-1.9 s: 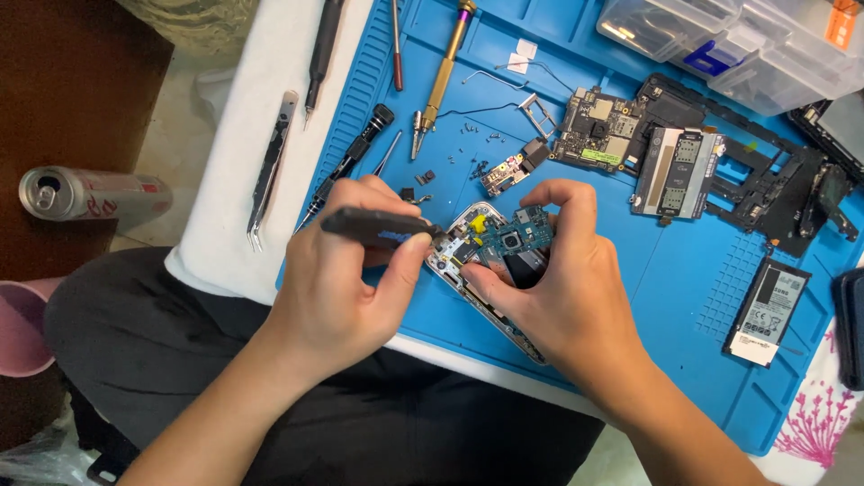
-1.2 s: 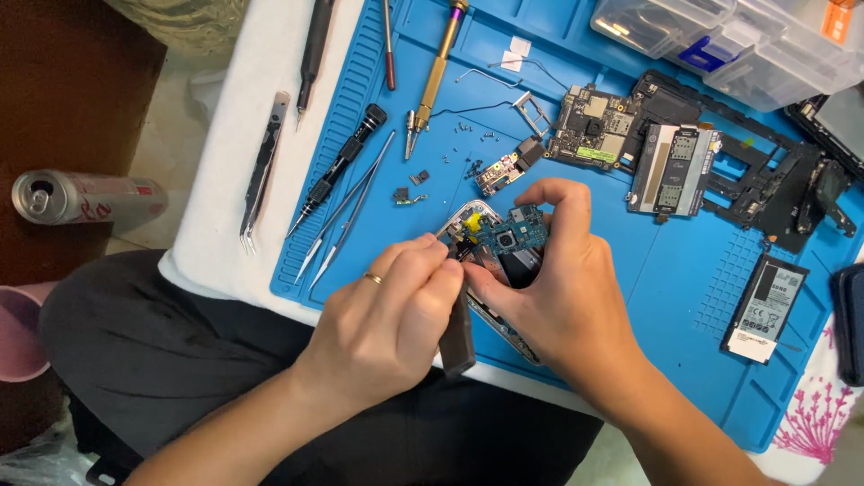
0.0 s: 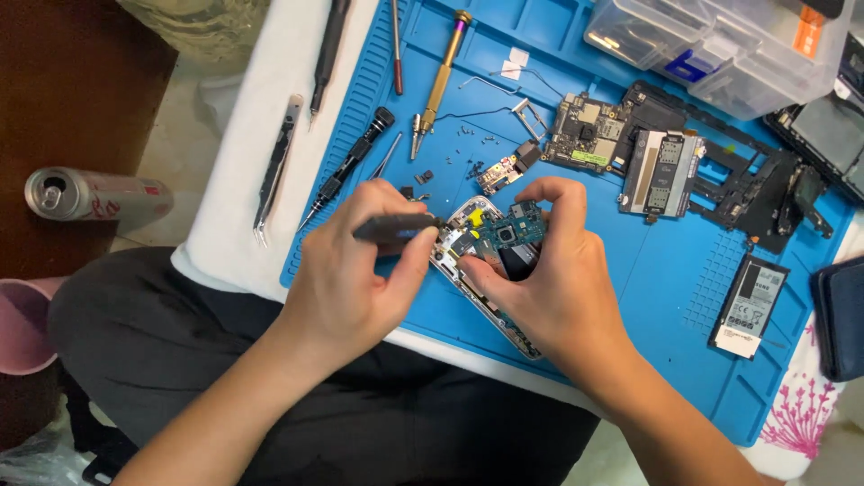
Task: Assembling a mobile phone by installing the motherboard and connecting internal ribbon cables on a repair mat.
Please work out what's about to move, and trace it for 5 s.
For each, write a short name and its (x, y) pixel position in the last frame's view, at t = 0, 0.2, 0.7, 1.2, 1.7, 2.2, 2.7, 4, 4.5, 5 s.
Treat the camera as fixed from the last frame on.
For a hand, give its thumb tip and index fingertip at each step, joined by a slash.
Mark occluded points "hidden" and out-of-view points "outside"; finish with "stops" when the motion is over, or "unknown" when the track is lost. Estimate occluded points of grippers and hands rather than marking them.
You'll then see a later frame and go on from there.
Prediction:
black iFixit pry tool: (398, 227) (383, 209) (374, 195) (431, 286) (405, 229) (381, 197) (376, 209) (440, 311) (387, 250) (361, 210)
left hand: (430, 237)/(415, 220) (415, 224)/(400, 200) (410, 215)/(394, 189) (445, 274)/(436, 244) (433, 235)/(423, 227) (416, 216)/(408, 197) (402, 225)/(399, 204) (452, 273)/(441, 269) (429, 244)/(412, 229) (409, 218)/(381, 208)
right hand: (467, 268)/(520, 206) (466, 267)/(521, 207) (466, 272)/(521, 207) (471, 269)/(525, 208) (468, 268)/(525, 210) (469, 272)/(528, 206) (472, 269)/(529, 205) (477, 255)/(539, 200) stops

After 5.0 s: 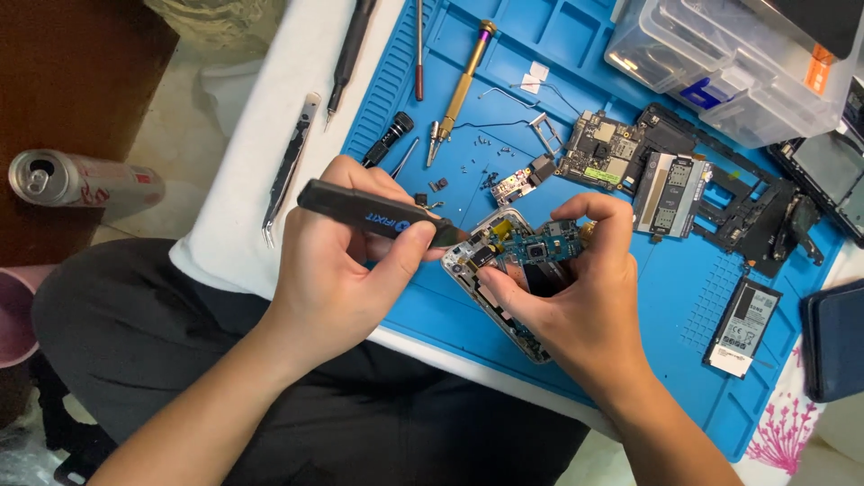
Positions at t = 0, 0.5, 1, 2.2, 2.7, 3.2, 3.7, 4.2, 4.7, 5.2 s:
black iFixit pry tool: (382, 217) (376, 206) (377, 250) (405, 247) (376, 208) (371, 199) (375, 203) (393, 307) (428, 338) (412, 285)
left hand: (431, 227)/(403, 216) (418, 223)/(399, 209) (430, 252)/(406, 232) (443, 250)/(426, 242) (423, 221)/(404, 215) (421, 222)/(400, 211) (414, 220)/(401, 210) (447, 291)/(421, 270) (454, 301)/(443, 287) (455, 273)/(440, 255)

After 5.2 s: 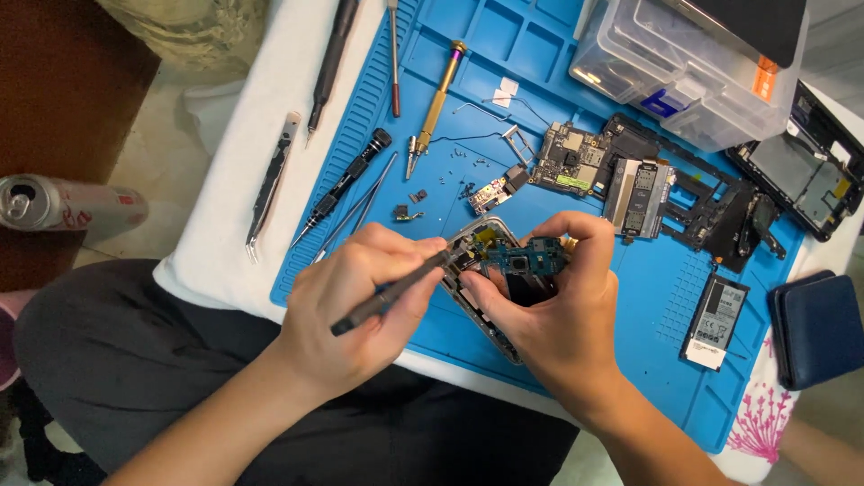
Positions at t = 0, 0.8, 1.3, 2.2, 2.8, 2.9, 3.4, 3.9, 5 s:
black iFixit pry tool: (391, 293) (355, 234) (338, 228) (317, 226) (303, 153) (302, 152) (313, 168) stops
open phone frame with blue motherboard: (504, 281) (496, 283) (498, 285) (495, 285) (488, 299) (488, 300) (489, 299) (492, 296) (505, 304)
curved-tip tweezers with black grip: (273, 184) (273, 184) (273, 184) (273, 184) (273, 184) (273, 184) (280, 169) (315, 225) (392, 331)
left hand: (433, 281)/(418, 264) (408, 244)/(388, 235) (401, 249)/(374, 224) (385, 242)/(360, 218) (307, 172)/(288, 147) (305, 165)/(282, 150) (271, 206)/(242, 209) (361, 256)/(334, 210) (418, 319)/(422, 302)
right hand: (468, 278)/(540, 237) (467, 287)/(542, 236) (472, 291)/(552, 243) (467, 290)/(538, 234) (463, 303)/(496, 242) (463, 302)/(497, 241) (462, 302)/(492, 240) (463, 304)/(497, 238) (473, 298)/(503, 237)

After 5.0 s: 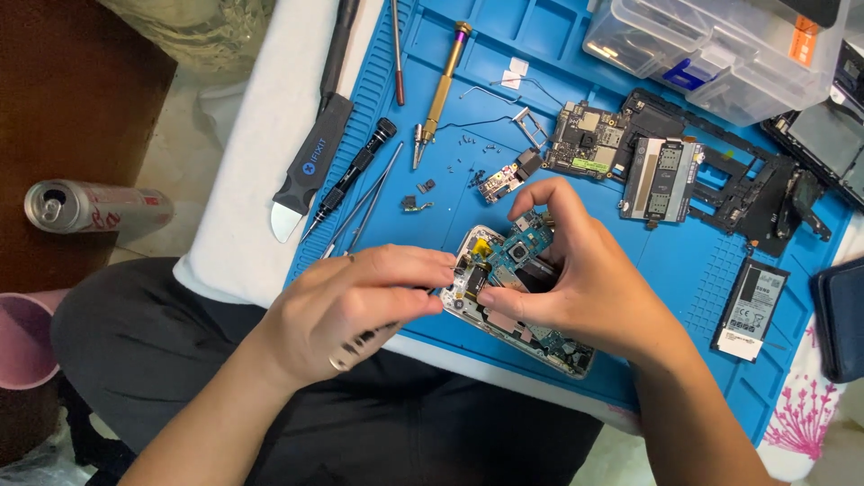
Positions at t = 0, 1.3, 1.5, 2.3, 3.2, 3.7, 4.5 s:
open phone frame with blue motherboard: (517, 296) (514, 298) (514, 297) (501, 287) (500, 286) (497, 285) (511, 292)
curved-tip tweezers with black grip: (385, 328) (371, 273) (368, 268) (354, 273) (375, 291) (369, 284) (370, 280)
left hand: (423, 313)/(426, 296) (424, 281)/(394, 261) (421, 278)/(392, 257) (409, 288)/(379, 265) (428, 307)/(409, 281) (418, 303)/(397, 274) (419, 298)/(396, 270)
right hand: (484, 290)/(514, 227) (481, 294)/(509, 228) (480, 296)/(509, 228) (476, 298)/(513, 230) (484, 302)/(523, 247) (479, 302)/(526, 241) (482, 290)/(522, 229)

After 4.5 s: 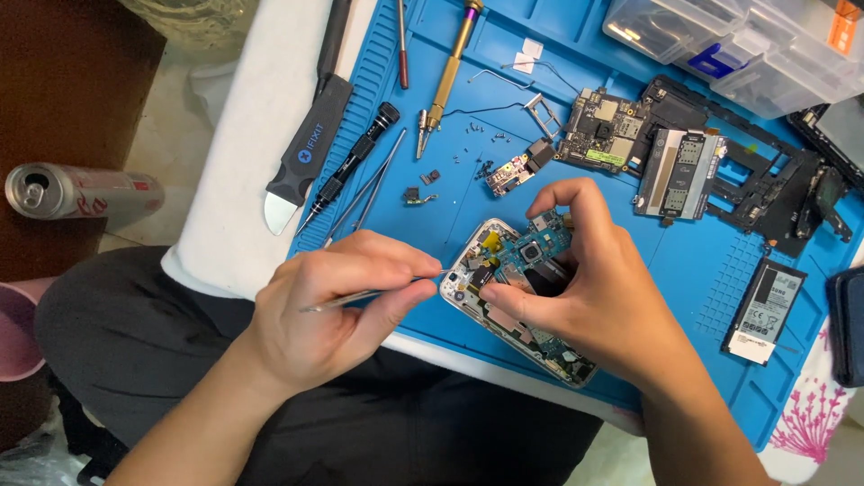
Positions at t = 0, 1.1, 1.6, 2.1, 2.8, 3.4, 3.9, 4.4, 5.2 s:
curved-tip tweezers with black grip: (371, 292) (425, 337) (412, 327) (397, 308) (447, 340) (401, 324) (445, 341) (449, 352) (251, 159)
left hand: (422, 302)/(398, 273) (466, 287)/(445, 287) (461, 282)/(443, 278) (457, 276)/(431, 274) (454, 296)/(458, 283) (461, 280)/(433, 283) (466, 285)/(455, 286) (476, 289)/(457, 310) (291, 167)/(277, 128)
right hand: (487, 291)/(532, 227) (489, 279)/(540, 224) (487, 274)/(541, 222) (487, 274)/(545, 221) (484, 275)/(538, 219) (486, 270)/(546, 220) (484, 275)/(538, 221) (488, 268)/(550, 218) (482, 285)/(529, 219)

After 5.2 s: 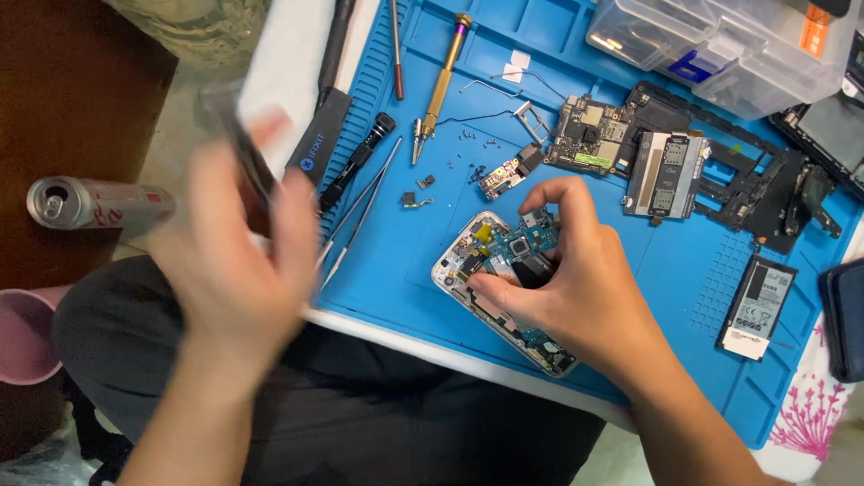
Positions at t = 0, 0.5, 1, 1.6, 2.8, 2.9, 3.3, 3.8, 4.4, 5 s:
black iFixit pry tool: (312, 151) (311, 155) (290, 143) (455, 332) (437, 327) (434, 324) (436, 323) (459, 303) (489, 344) (459, 344)
open phone frame with blue motherboard: (509, 286) (509, 296) (511, 303) (520, 301) (493, 268) stops
curved-tip tweezers with black grip: (254, 165) (277, 153) stops
left hand: (291, 172)/(278, 137) (309, 165)/(287, 145) (272, 156)/(224, 85) (447, 321)/(436, 347) (428, 314)/(437, 338) (427, 312)/(431, 337) (430, 320)/(436, 343) (458, 348)/(459, 343) (487, 338)/(488, 336) (468, 343)/(466, 348)
right hand: (476, 283)/(520, 219) (477, 299)/(510, 231) (477, 308)/(504, 239) (482, 300)/(472, 246) (465, 265)/(474, 247) (464, 263)/(470, 246) (461, 257)/(476, 249) (474, 245)/(480, 254) (474, 248)/(483, 252) (479, 249)/(483, 245)

